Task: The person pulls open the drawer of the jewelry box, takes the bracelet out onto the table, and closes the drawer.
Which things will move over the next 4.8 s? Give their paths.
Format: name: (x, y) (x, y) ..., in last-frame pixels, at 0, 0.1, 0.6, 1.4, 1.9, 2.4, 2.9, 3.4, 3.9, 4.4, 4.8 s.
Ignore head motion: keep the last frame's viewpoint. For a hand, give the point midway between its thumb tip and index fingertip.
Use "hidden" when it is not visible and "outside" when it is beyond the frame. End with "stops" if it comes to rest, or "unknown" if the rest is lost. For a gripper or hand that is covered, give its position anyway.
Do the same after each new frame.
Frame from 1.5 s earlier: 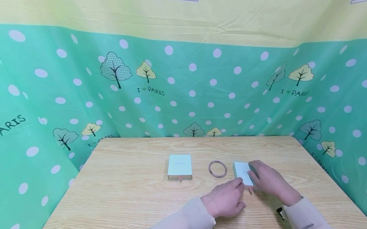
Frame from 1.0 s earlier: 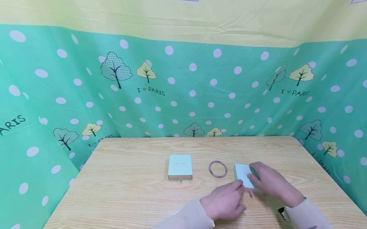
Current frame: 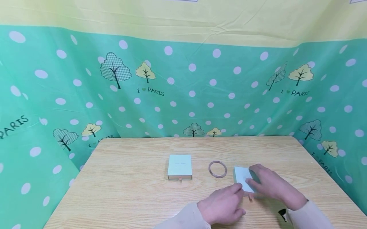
pale blue jewelry box with drawer: (247, 181) (246, 181) (246, 183) (244, 185) (242, 186) (240, 187) (237, 187) (235, 188) (233, 189) (230, 189) (228, 189)
left hand: (242, 206) (242, 206) (240, 208) (239, 214) (237, 214) (235, 214) (232, 215) (230, 216) (227, 216) (224, 216) (221, 216)
right hand: (247, 176) (247, 176) (245, 179) (242, 184) (240, 185) (238, 186) (235, 187) (233, 187) (231, 188) (229, 188) (226, 189)

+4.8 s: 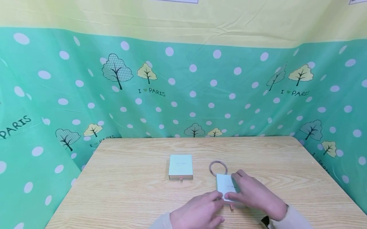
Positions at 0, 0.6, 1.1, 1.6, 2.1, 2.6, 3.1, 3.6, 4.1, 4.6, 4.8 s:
pale blue jewelry box with drawer: (229, 189) (226, 190) (223, 189) (225, 190) (225, 190) (222, 191) (217, 192) (213, 191) (209, 192) (207, 191) (206, 192)
left hand: (222, 215) (218, 215) (217, 215) (212, 196) (213, 199) (210, 201) (205, 203) (201, 203) (197, 203) (195, 203) (194, 203)
right hand: (227, 188) (223, 189) (221, 188) (230, 182) (230, 192) (226, 193) (221, 193) (216, 194) (213, 195) (211, 195) (210, 196)

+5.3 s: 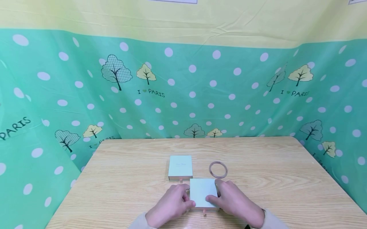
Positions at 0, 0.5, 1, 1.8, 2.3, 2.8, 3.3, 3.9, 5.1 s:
pale blue jewelry box with drawer: (204, 194) (201, 194) (198, 194) (193, 195) (189, 195) (187, 196) (184, 196) (182, 196) (182, 199)
left hand: (192, 205) (188, 205) (186, 205) (180, 206) (177, 205) (175, 205) (172, 205) (170, 204) (168, 200)
right hand: (208, 199) (205, 199) (203, 199) (197, 199) (195, 199) (191, 200) (189, 201) (187, 202) (192, 205)

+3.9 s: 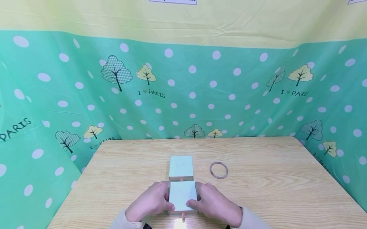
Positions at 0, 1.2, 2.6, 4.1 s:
right hand: (188, 202) (193, 205) (194, 200) (190, 194)

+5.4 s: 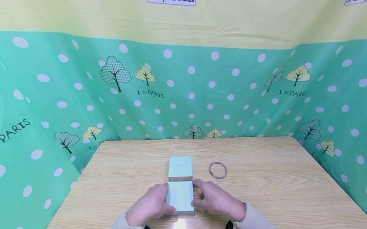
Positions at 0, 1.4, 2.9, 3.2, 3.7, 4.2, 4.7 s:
right hand: (188, 197) (193, 199) (195, 200) (196, 200) (198, 199) (200, 199) (201, 199)

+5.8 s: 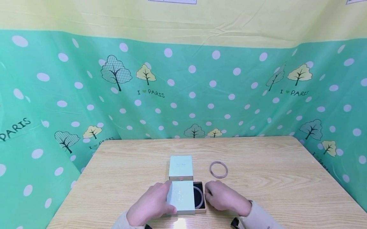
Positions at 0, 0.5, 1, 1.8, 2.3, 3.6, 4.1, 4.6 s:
right hand: (205, 199) (207, 198) (208, 198) (210, 198) (212, 198) (216, 198) (217, 198) (219, 198)

